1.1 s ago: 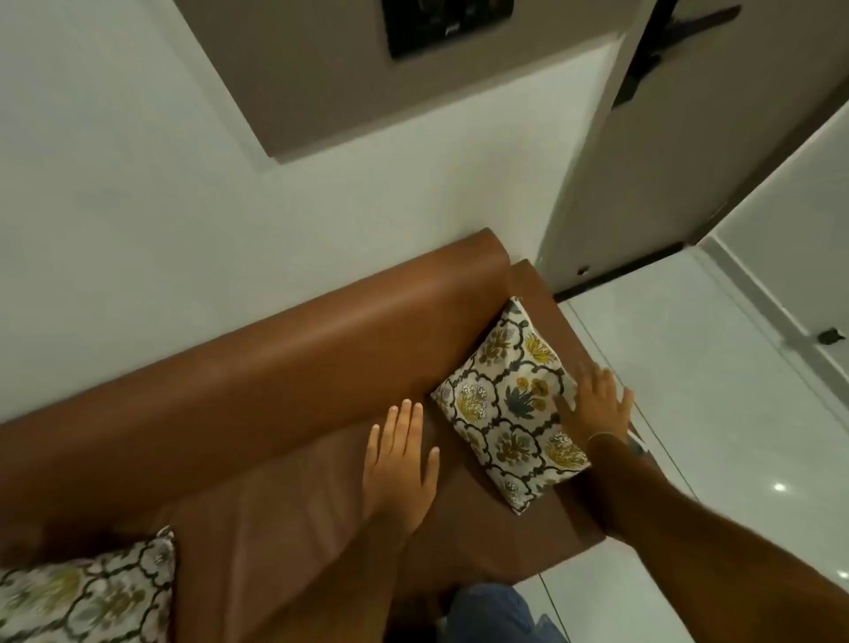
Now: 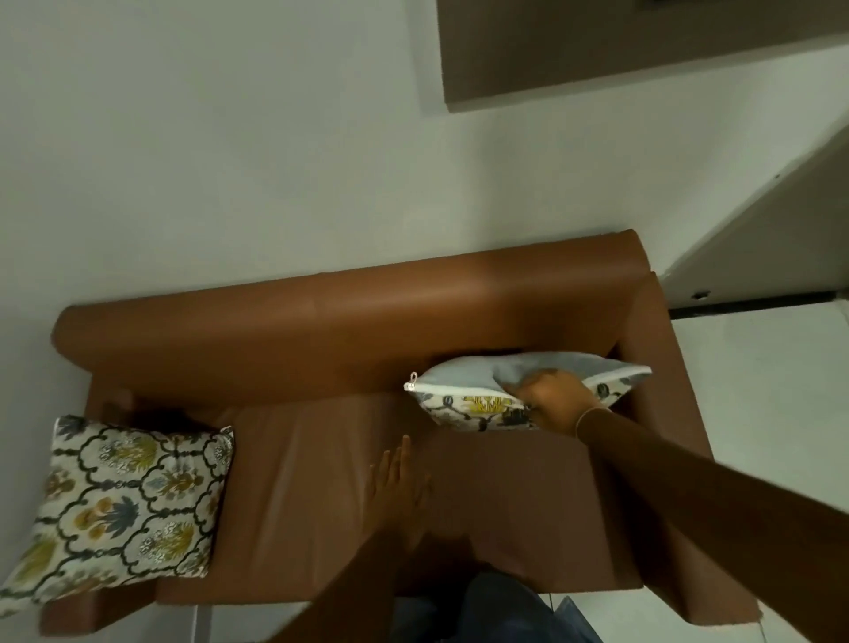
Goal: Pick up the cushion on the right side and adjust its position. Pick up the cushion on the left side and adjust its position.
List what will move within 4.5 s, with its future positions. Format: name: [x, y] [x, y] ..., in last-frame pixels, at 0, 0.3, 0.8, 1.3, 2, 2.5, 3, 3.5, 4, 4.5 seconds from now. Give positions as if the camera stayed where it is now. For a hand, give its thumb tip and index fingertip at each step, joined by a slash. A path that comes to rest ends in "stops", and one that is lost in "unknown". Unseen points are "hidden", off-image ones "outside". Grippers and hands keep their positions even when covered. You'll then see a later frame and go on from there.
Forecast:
floral patterned cushion: [517, 391] [495, 390] stops
floral patterned cushion: [126, 509] [126, 509] [126, 509] [126, 509] [126, 509] [126, 509] [153, 501] [199, 447] [243, 414] [239, 413]
left hand: [425, 470]/[401, 434] [410, 496]/[385, 461] [387, 495]/[361, 464] [357, 507]/[328, 469] [209, 487]/[195, 447] [113, 482]/[95, 455] [110, 527]/[81, 529] [151, 476]/[147, 473] [192, 409]/[193, 371] [183, 419]/[177, 391]
right hand: [536, 410]/[501, 373] [497, 371]/[489, 364] [490, 391]/[477, 356] [392, 442]/[378, 398] [246, 464]/[244, 417] [192, 465]/[194, 419] [262, 499]/[276, 455] [253, 493]/[275, 452] [325, 558]/[351, 520] [308, 545]/[337, 507]

